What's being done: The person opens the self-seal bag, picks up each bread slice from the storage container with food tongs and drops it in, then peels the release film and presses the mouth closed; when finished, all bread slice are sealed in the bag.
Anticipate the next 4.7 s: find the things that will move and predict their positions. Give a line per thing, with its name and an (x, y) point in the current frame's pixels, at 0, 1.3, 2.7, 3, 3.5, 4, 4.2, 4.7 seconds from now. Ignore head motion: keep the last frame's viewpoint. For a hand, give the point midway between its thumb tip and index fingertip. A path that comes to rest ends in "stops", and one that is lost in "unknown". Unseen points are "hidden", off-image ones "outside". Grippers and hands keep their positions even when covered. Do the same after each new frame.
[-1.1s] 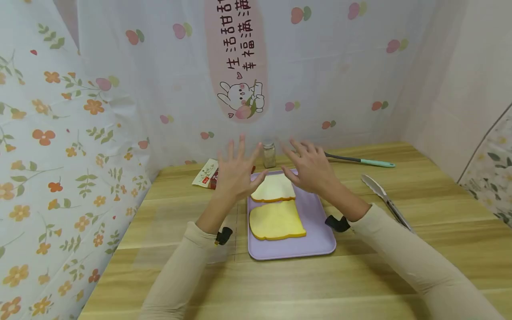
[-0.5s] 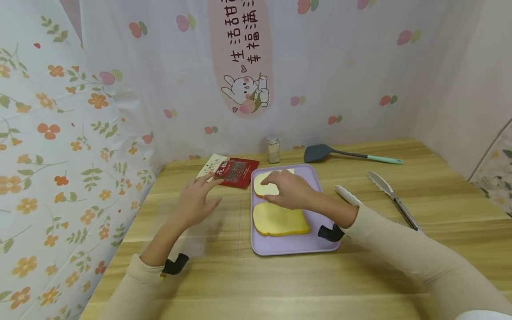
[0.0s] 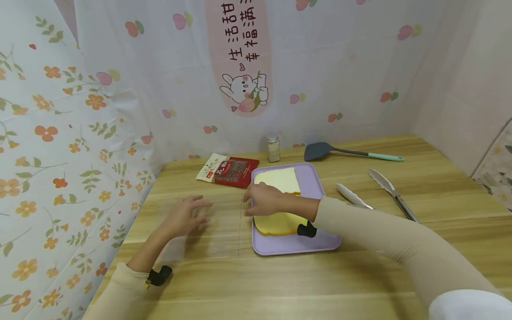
left hand: (213, 212) (206, 221) (191, 219) (188, 218) (184, 216) stops
right hand: (247, 210) (240, 222) (237, 224) (236, 227) (235, 226) stops

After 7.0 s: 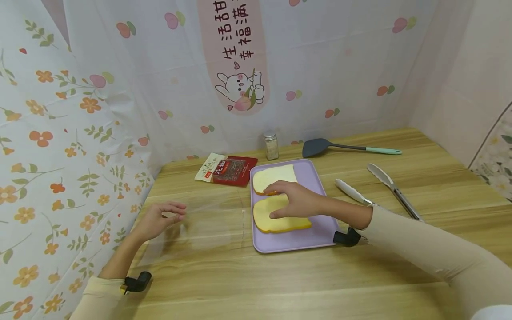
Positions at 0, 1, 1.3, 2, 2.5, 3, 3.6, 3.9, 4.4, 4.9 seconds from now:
metal tongs with white tips: (385, 197) (385, 197) (385, 197) (385, 197) (385, 197) (386, 202) (385, 199) (383, 192) (370, 191) (362, 190)
right hand: (269, 205) (326, 191) (343, 189) (374, 195) (381, 199) (381, 203) (382, 200) (379, 193) (363, 189) (352, 187)

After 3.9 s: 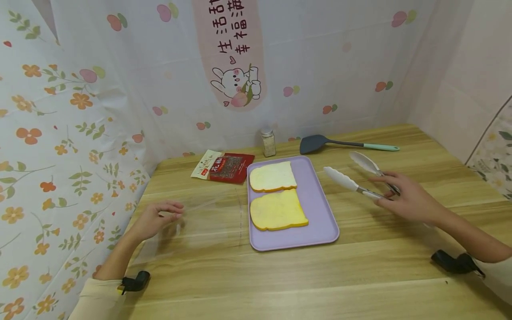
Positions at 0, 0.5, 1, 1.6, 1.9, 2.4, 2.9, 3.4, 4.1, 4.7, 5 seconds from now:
metal tongs with white tips: (382, 194) (367, 194) (359, 192) (351, 200) (350, 205) (347, 205) (347, 199) (345, 199) (344, 193) (334, 185) (335, 188)
right hand: (377, 191) (361, 187) (350, 185) (345, 200) (348, 203) (348, 201) (348, 195) (347, 199) (348, 194) (341, 185) (345, 188)

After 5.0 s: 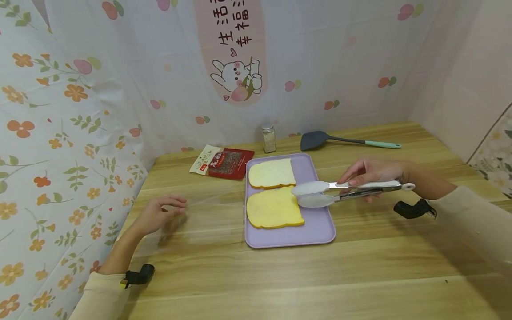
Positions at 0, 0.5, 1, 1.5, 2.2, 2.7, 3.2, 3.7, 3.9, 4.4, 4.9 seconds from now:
right hand: (347, 186) (341, 186) (339, 188) (343, 188) (342, 186) (337, 181) (337, 182) (341, 182) (342, 184) (337, 185) (335, 191)

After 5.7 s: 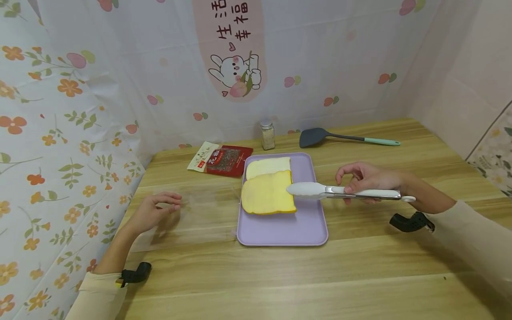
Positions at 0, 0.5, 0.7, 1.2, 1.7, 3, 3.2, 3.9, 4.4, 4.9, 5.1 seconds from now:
metal tongs with white tips: (347, 193) (341, 200) (333, 202) (317, 205) (304, 207) (268, 208) (267, 208) stops
yellow bread slice: (268, 194) (258, 196) (251, 199) (238, 204) (229, 207) (203, 208) stops
left hand: (182, 207) (180, 206) (181, 206) (180, 206) (180, 206) (181, 206) (181, 205) (180, 203) (178, 199) stops
right hand: (346, 190) (340, 197) (331, 199) (314, 203) (301, 206) (262, 206) (260, 205) stops

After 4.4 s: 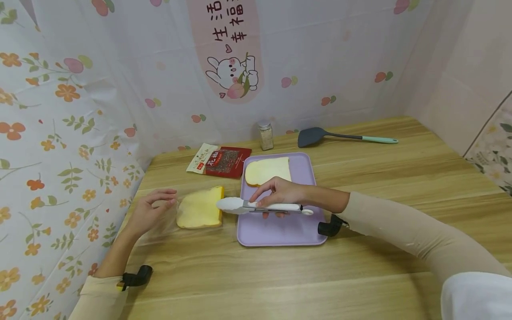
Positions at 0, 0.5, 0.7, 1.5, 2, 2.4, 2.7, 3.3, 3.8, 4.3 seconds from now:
metal tongs with white tips: (264, 208) (265, 209) (263, 208) (255, 208) (253, 209) (254, 209) (259, 205) (289, 196) (323, 187) (335, 186)
right hand: (256, 206) (257, 208) (255, 206) (247, 206) (245, 207) (246, 206) (253, 202) (285, 193) (316, 180) (327, 177)

